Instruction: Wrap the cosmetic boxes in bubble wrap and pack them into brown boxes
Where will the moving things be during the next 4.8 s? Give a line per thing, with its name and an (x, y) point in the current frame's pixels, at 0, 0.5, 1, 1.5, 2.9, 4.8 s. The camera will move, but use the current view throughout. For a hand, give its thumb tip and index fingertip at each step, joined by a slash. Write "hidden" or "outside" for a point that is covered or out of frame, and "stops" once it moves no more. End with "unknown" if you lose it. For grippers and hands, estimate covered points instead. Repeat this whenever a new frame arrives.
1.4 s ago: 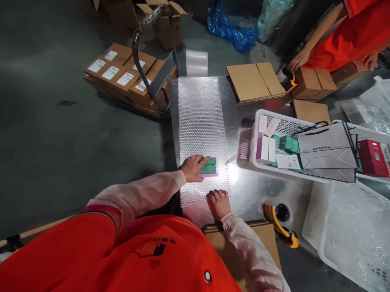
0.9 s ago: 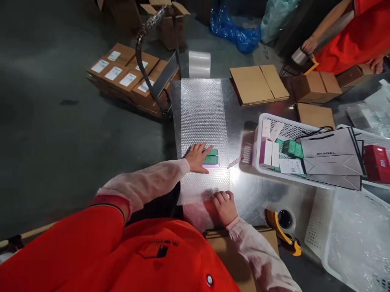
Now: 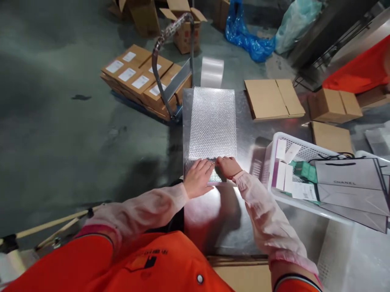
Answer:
green and pink cosmetic box stack: (214, 171) (215, 177) (216, 175) (215, 168) (217, 138) (214, 140)
bubble wrap sheet: (213, 130) (212, 131) (212, 129) (213, 127) (213, 105) (216, 111)
pink utility knife: (244, 181) (244, 181) (244, 181) hidden hidden (251, 186)
left hand: (214, 186)/(216, 166) (214, 185)/(214, 173) (212, 184)/(213, 172) (214, 178)/(211, 164) (213, 146)/(218, 135) (251, 178)/(250, 182)
right hand: (219, 164)/(217, 164) (216, 177)/(216, 167) (218, 178)/(215, 169) (216, 175)/(215, 165) (222, 128)/(222, 120) (227, 198)/(223, 194)

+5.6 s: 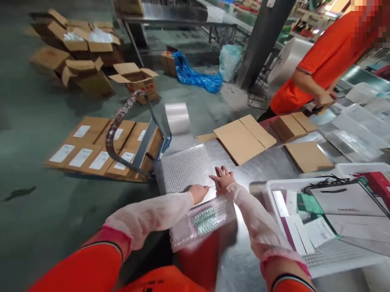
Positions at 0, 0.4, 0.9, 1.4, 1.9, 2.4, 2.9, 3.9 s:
green and pink cosmetic box stack: (205, 221) (205, 221) (203, 220) (199, 221) (226, 235) hidden hidden (231, 264)
bubble wrap sheet: (188, 174) (188, 175) (187, 163) (187, 160) (184, 167) stops
pink utility knife: (208, 187) (173, 184) (185, 165) (185, 169) (186, 172) (188, 180) stops
yellow tape dispenser: outside outside outside outside outside outside outside (206, 271)
left hand: (200, 195)/(204, 192) (162, 188)/(171, 183) (185, 172)/(189, 165) (187, 175)/(186, 164) (189, 184)/(190, 175) outside unknown
right hand: (218, 195)/(209, 176) (217, 191)/(209, 170) (204, 199)/(202, 197) (204, 228)/(195, 206) (225, 258)/(240, 231) (228, 283)/(236, 265) (233, 291)/(232, 274) (240, 261)/(239, 247)

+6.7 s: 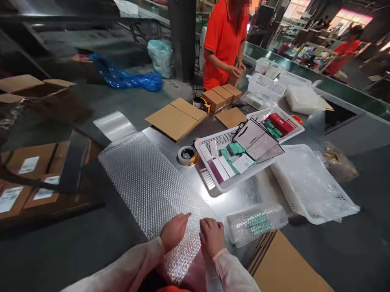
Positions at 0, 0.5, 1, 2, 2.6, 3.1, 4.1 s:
bubble wrap sheet: (155, 199) (168, 209) (168, 209) (139, 206) (116, 197) (95, 191) (100, 158)
pink utility knife: (186, 217) (198, 191) (198, 191) (198, 191) (198, 191) hidden hidden
pink cosmetic box: (206, 152) (209, 153) (213, 144) (175, 220) (166, 223) (164, 213) (156, 208)
left hand: (188, 219)/(197, 213) (226, 181)/(223, 164) (206, 151)/(200, 142) (173, 237)/(172, 216) (167, 242)/(166, 227) (157, 234)/(160, 217) (145, 201)/(151, 194)
right hand: (203, 229)/(199, 220) (190, 249)/(184, 246) (194, 248)/(192, 252) (196, 248)/(191, 247) (167, 215)/(167, 214) unknown

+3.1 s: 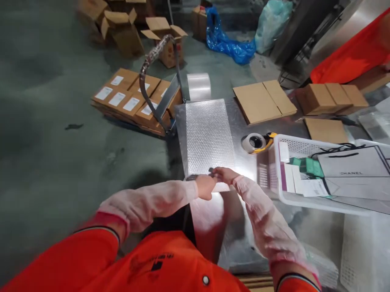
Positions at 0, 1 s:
bubble wrap sheet: (209, 140) (211, 114)
pink cosmetic box: (214, 183) (209, 176)
left hand: (207, 196)/(212, 184) (206, 164)/(211, 161)

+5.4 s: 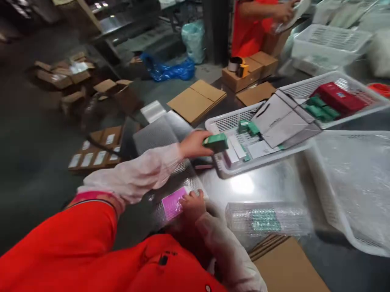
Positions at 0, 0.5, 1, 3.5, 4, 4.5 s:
bubble wrap sheet: (165, 154) (165, 154) (165, 154) (158, 154) (156, 152) (152, 147)
pink cosmetic box: (175, 203) (177, 200) (175, 199) (175, 194) (166, 190) (169, 177)
small green cosmetic box: (216, 141) (170, 205) (174, 205) (171, 189) (164, 178) hidden
small green cosmetic box: (218, 147) (168, 209) (167, 191) (170, 187) hidden hidden
left hand: (211, 152)/(211, 142) (170, 213)/(168, 208) (163, 197)/(162, 194) (162, 203)/(162, 185) unknown
right hand: (182, 206)/(180, 205) (180, 203)/(180, 183) (177, 207)/(176, 185) (168, 194)/(163, 183) (162, 182)/(161, 178) (158, 174)/(160, 171)

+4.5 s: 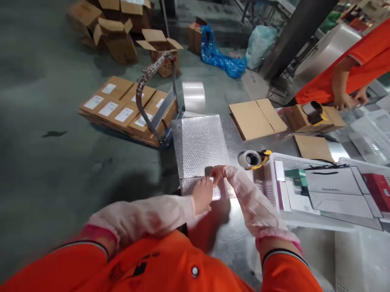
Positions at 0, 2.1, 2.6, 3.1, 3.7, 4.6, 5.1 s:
bubble wrap sheet: (204, 148) (199, 144) (200, 142) (199, 146) (199, 135) (196, 132) (196, 132)
pink utility knife: hidden hidden (215, 151) (210, 146) (203, 140) (196, 135) (196, 135)
pink cosmetic box: (211, 188) hidden (204, 185) (204, 185) (205, 186) (205, 186) (216, 203)
small green cosmetic box: hidden hidden (204, 189) (204, 189) (206, 190) (205, 189) (215, 204)
small green cosmetic box: hidden hidden (201, 181) (201, 181) (202, 182) (205, 181) (219, 198)

